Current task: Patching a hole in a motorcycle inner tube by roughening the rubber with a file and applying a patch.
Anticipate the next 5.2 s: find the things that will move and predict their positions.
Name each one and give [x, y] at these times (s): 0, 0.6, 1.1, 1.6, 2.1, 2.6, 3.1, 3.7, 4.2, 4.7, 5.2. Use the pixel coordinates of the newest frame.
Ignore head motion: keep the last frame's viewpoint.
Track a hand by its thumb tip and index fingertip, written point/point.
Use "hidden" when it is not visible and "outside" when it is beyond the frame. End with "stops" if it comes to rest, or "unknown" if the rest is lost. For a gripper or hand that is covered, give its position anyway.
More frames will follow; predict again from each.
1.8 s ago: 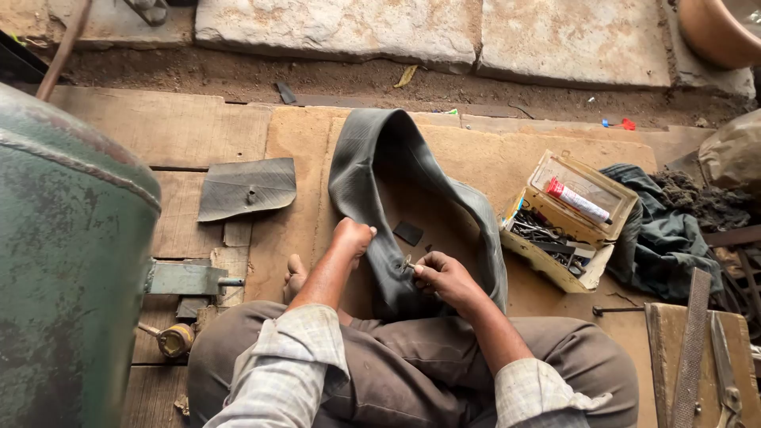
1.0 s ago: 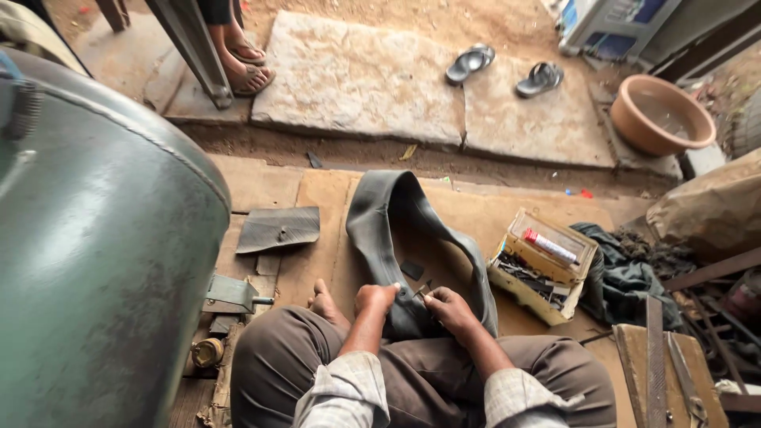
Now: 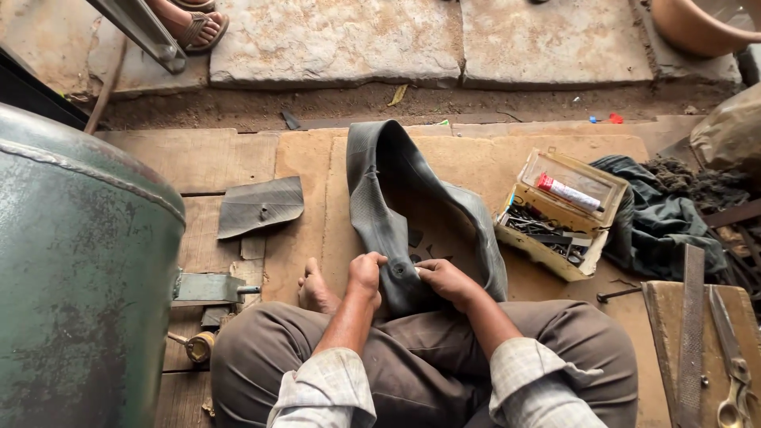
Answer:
grey rubber inner tube: [375, 216] [377, 214] [349, 223] [351, 218] [351, 209] [357, 218] [350, 212] [350, 211] [364, 220] stops
metal valve stem: [419, 271] [424, 271] [428, 267] [432, 262] [437, 257] [430, 247] [396, 285] [393, 299] [396, 315] [409, 303] [413, 277]
left hand: [381, 257]/[383, 256] [390, 256]/[387, 257] [368, 242]/[369, 246] [391, 248]/[377, 263] [374, 241]/[369, 254] [373, 236]/[382, 237] [371, 252]/[363, 236] [364, 231]/[383, 238] [386, 245]/[395, 247] [374, 256]/[378, 255] [358, 237]/[318, 228]
right hand: [415, 272]/[406, 273] [420, 272]/[417, 272] [435, 319]/[450, 314] [423, 326]/[433, 315] [434, 267]/[449, 234] [414, 251]/[421, 269] [408, 296]/[401, 281] [391, 313]/[392, 288] [397, 322]/[410, 320] [404, 313]/[413, 314] [417, 286]/[412, 277]

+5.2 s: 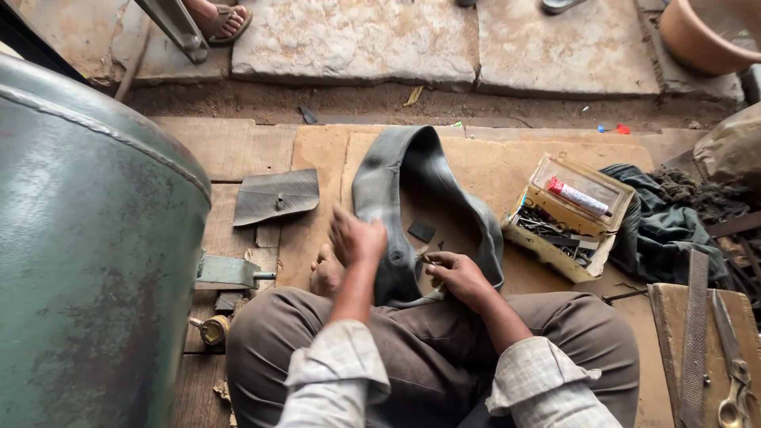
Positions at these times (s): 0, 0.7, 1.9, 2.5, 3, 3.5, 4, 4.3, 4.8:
grey rubber inner tube: [376, 200] [382, 192] [376, 192] [373, 187] [375, 186] [369, 187] [366, 187] [369, 182] [373, 196]
metal valve stem: [424, 260] [403, 250] [402, 254] [396, 248] [395, 249] [398, 251] [400, 266] [404, 270] [409, 284]
left hand: [374, 218]/[336, 208] [397, 214]/[373, 224] [397, 208]/[382, 232] [399, 212]/[385, 231] [400, 213]/[387, 235] [387, 210]/[358, 220] [382, 210]/[350, 216] [378, 207]/[359, 211] [364, 218]/[344, 219]
right hand: [428, 269]/[423, 261] [412, 253]/[411, 254] [403, 255]/[415, 256] [395, 248]/[406, 245] [391, 248]/[401, 251] [402, 250]/[406, 254] [405, 271]/[415, 265] [405, 279]/[418, 278] [409, 293]/[424, 291]

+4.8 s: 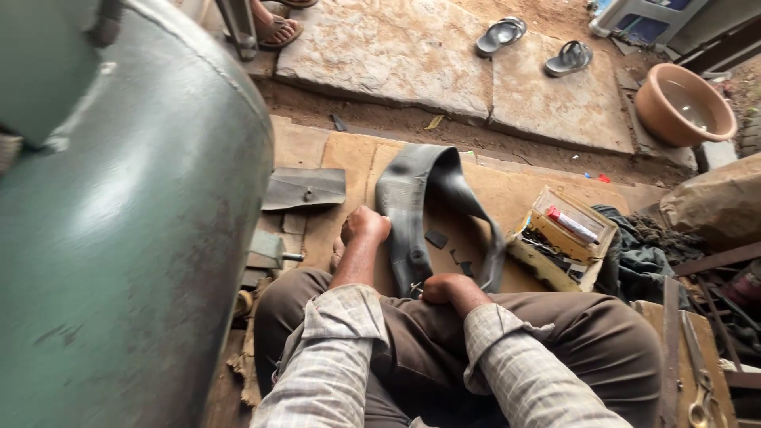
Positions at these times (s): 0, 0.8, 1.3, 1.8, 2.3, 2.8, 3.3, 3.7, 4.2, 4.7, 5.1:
grey rubber inner tube: [400, 202] [398, 191] [398, 191] [396, 195] [396, 196] [402, 193] [402, 186] [410, 191] [401, 189] [391, 191] [390, 176]
metal valve stem: [417, 289] [417, 246] [428, 240] [416, 252] [415, 253] [419, 257] [416, 254] [418, 260] [412, 255] [407, 253] [412, 248]
left hand: [388, 220]/[369, 220] [434, 218]/[424, 218] [424, 239]/[423, 237] [409, 217]/[372, 222] [406, 210]/[380, 225] [415, 216]/[394, 231] [413, 215]/[401, 237] [424, 221]/[417, 235] [410, 212]/[395, 231] [395, 211]/[376, 224] [407, 204]/[373, 193]
right hand: [418, 296]/[429, 297] [423, 249]/[427, 252] [432, 241]/[433, 249] [419, 250]/[428, 263] [417, 252]/[429, 263] [420, 256]/[433, 267] [415, 254]/[422, 258] [416, 257]/[421, 264] [414, 253]/[419, 261] [410, 251]/[418, 256] [417, 245]/[420, 248]

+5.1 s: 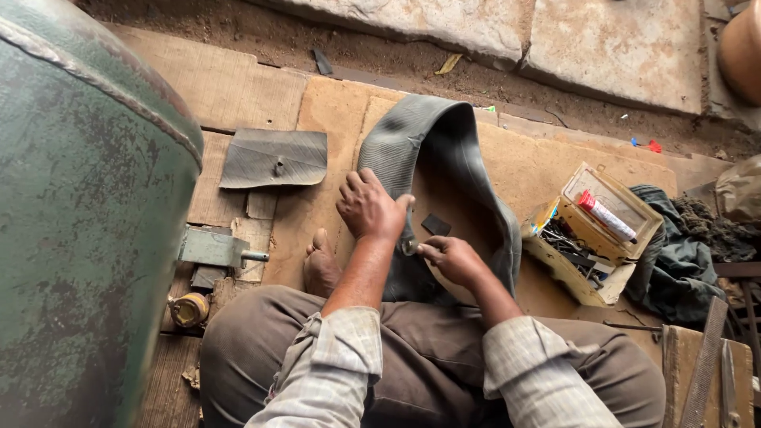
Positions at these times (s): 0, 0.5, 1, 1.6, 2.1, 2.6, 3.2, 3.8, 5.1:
grey rubber inner tube: [388, 160] [387, 173] [391, 174] [390, 172] [397, 172] [394, 171] [392, 170] [376, 169] [376, 189]
metal valve stem: [411, 247] [423, 243] [430, 245] [426, 242] [415, 246] [401, 249] [402, 244] [435, 302] hidden
left hand: [409, 196]/[365, 178] [421, 222]/[374, 227] [413, 225]/[389, 231] [402, 230]/[401, 234] [417, 221]/[396, 234] [410, 222]/[392, 229] [406, 216]/[388, 221] [406, 212]/[387, 216] [418, 236]/[395, 240]
right hand: [418, 248]/[422, 246] [427, 242]/[433, 242] [435, 246]/[440, 248] [430, 244]/[433, 246] [417, 247]/[425, 251] [405, 247]/[413, 250] [405, 246]/[409, 248] [438, 311]/[450, 302] [444, 295]/[452, 284]

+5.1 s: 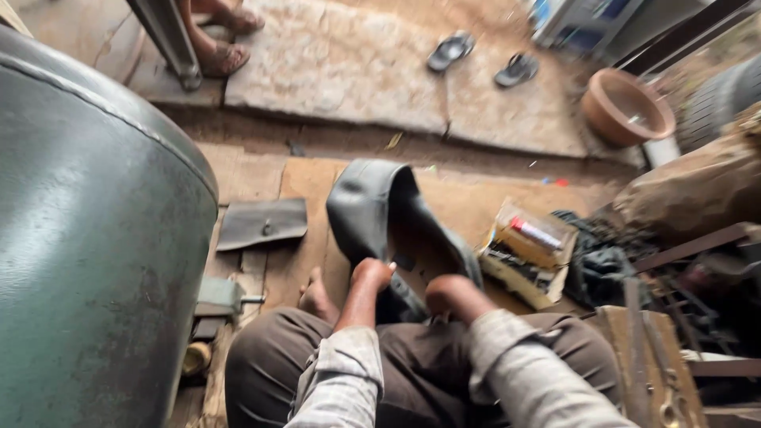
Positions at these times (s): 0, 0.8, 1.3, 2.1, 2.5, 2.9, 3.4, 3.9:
grey rubber inner tube: [359, 226] [377, 225] [379, 222] [369, 219] [370, 214] stops
metal valve stem: hidden [404, 288] [404, 289] [390, 282] [395, 271] [393, 269] [397, 270] [401, 270]
left hand: [398, 259]/[380, 268] [403, 254]/[383, 270] [405, 253]/[391, 267] [394, 249]/[381, 261] [396, 241]/[385, 259] [389, 236]/[380, 252] [395, 243]/[384, 256] [387, 239]/[376, 253]
right hand: [427, 298]/[432, 291] [419, 276]/[422, 280] [411, 277]/[416, 283] [398, 271]/[406, 281] [398, 260]/[407, 267] [398, 258]/[411, 267] [394, 265]/[401, 272] [402, 268]/[409, 254]

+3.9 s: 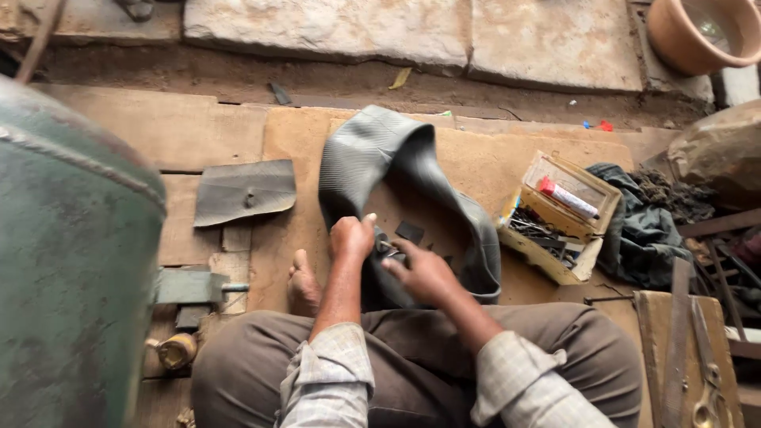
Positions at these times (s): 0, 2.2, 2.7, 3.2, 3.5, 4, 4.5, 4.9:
grey rubber inner tube: [347, 184] hidden hidden [265, 211] [291, 214] [328, 181] stops
metal valve stem: [389, 248] hidden hidden [377, 260] stops
black T-handle awl: hidden hidden hidden hidden [688, 248] [469, 199] [432, 198] [428, 216]
right hand: [384, 263]/[395, 241] [714, 313]/[717, 311] [728, 307]/[733, 278] [723, 296]/[727, 293] [703, 267]/[719, 237] [479, 215]/[475, 197] [444, 203]/[439, 201] [458, 215]/[454, 167]

